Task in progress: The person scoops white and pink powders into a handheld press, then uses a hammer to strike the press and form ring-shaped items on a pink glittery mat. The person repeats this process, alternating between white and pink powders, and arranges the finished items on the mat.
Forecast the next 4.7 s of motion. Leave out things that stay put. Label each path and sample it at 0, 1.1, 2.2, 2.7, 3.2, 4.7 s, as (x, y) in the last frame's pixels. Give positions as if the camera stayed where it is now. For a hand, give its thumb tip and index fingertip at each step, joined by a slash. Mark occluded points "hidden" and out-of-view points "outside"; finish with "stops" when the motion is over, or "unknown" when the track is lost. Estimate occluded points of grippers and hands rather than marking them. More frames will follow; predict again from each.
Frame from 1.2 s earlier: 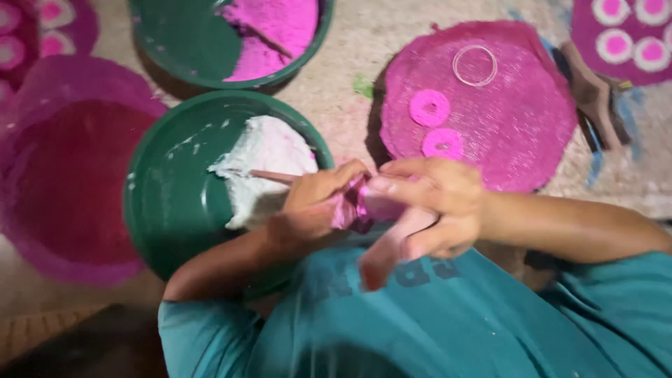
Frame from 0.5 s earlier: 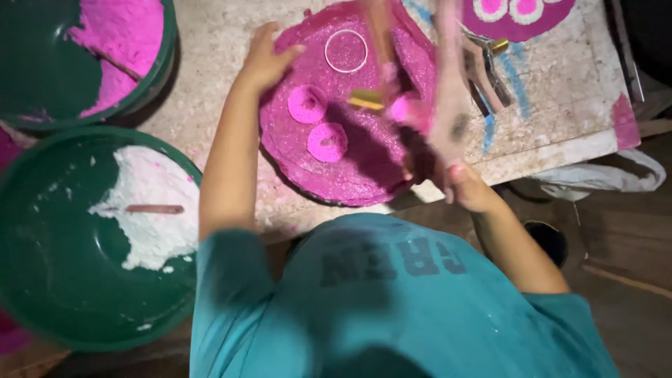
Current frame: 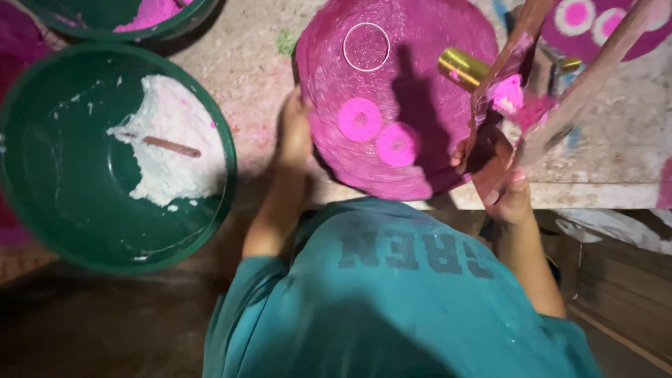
wooden hand press with brass cylinder: (514, 105) (433, 105) (368, 86) (352, 84) (380, 72) (486, 96)
round pink glittery mat: (394, 97) (379, 105) stops
thin white ring mold: (366, 46) (342, 99) (323, 112) (323, 112) (323, 112) (344, 101)
left hand: (312, 98)/(310, 81) (336, 100)/(340, 69) unknown
right hand: (526, 175)/(473, 127) (479, 163)/(421, 153) (399, 101)/(428, 132) (380, 101)/(398, 124) (407, 90)/(411, 103) (502, 145)/(460, 118)

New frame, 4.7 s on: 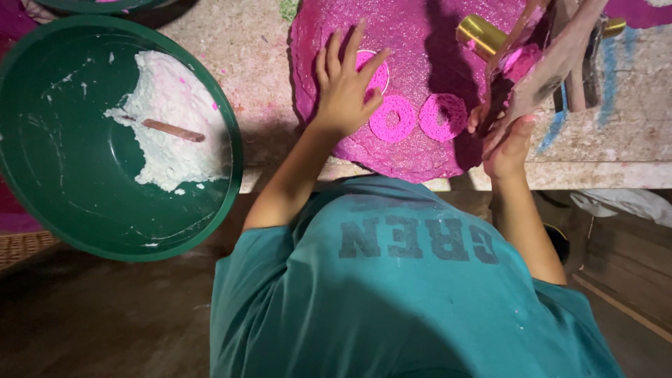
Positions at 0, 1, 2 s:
wooden hand press with brass cylinder: (522, 68) (523, 72) (520, 82)
thin white ring mold: (365, 75) (361, 78) (340, 59)
left hand: (377, 90)/(386, 51) (368, 105)/(352, 40) (317, 86)/(301, 51)
right hand: (538, 123)/(490, 93) (532, 126)/(486, 101) (532, 130)/(485, 107)

